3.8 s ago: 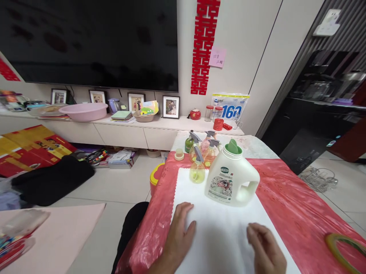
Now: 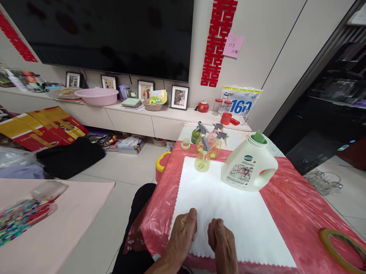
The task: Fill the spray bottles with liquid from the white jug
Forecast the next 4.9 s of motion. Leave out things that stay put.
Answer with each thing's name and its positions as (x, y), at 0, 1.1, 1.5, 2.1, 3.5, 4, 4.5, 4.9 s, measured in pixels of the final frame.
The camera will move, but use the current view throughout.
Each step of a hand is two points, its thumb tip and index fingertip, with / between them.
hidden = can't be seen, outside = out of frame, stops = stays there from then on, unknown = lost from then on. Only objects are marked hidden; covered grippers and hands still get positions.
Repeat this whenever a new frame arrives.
clear yellow spray bottle body: (202, 161) (202, 161) (202, 161) (202, 161) (202, 161) (200, 165) (210, 193) (209, 202)
grey trigger spray head with tube: (205, 144) (205, 144) (205, 144) (205, 144) (205, 144) (206, 147) (222, 170) (216, 182)
right hand: (217, 218)/(216, 241) (216, 218)/(214, 241) (216, 218)/(215, 240) (214, 216)/(214, 240) (201, 157)/(214, 147) (200, 153)/(210, 144) (213, 181)/(215, 176) (207, 190)/(210, 184)

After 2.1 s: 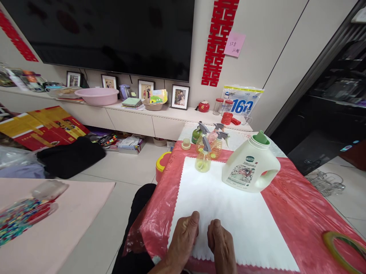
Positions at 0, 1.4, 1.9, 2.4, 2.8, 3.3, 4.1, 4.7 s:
clear yellow spray bottle body: (202, 162) (202, 162) (200, 164) (212, 193) (211, 202) (209, 202) stops
grey trigger spray head with tube: (206, 145) (206, 145) (207, 147) (223, 171) (217, 183) (212, 183) (216, 192) (213, 191)
right hand: (215, 219)/(215, 243) (202, 158)/(215, 147) (201, 153)/(211, 144) (214, 182)/(216, 177) (208, 192)/(211, 185) (210, 196)/(215, 179) (212, 198)/(210, 188) (213, 196)/(210, 186)

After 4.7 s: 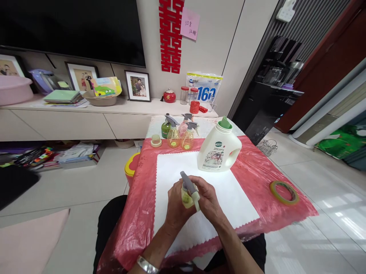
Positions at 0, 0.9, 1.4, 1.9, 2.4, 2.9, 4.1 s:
white detergent jug with green spout: (219, 148) (219, 148) (219, 148) (219, 148) (219, 149) (233, 148) (238, 178)
clear yellow spray bottle body: (187, 197) (193, 197) (191, 197) (191, 196) (191, 196) (191, 196) (188, 180)
grey trigger spray head with tube: (189, 186) (174, 163) (171, 168) stops
left hand: (195, 196)/(191, 183) (199, 206)/(189, 184) (196, 204)/(186, 183) (200, 205)/(186, 182) (201, 207)/(187, 182) (202, 207)/(187, 182) (197, 189)/(183, 169)
right hand: (190, 190)/(186, 181) (175, 159)/(179, 159) (188, 158)/(188, 153) (238, 153)/(238, 148) (233, 142)/(232, 146) (248, 153)/(253, 152) (260, 178)/(260, 174)

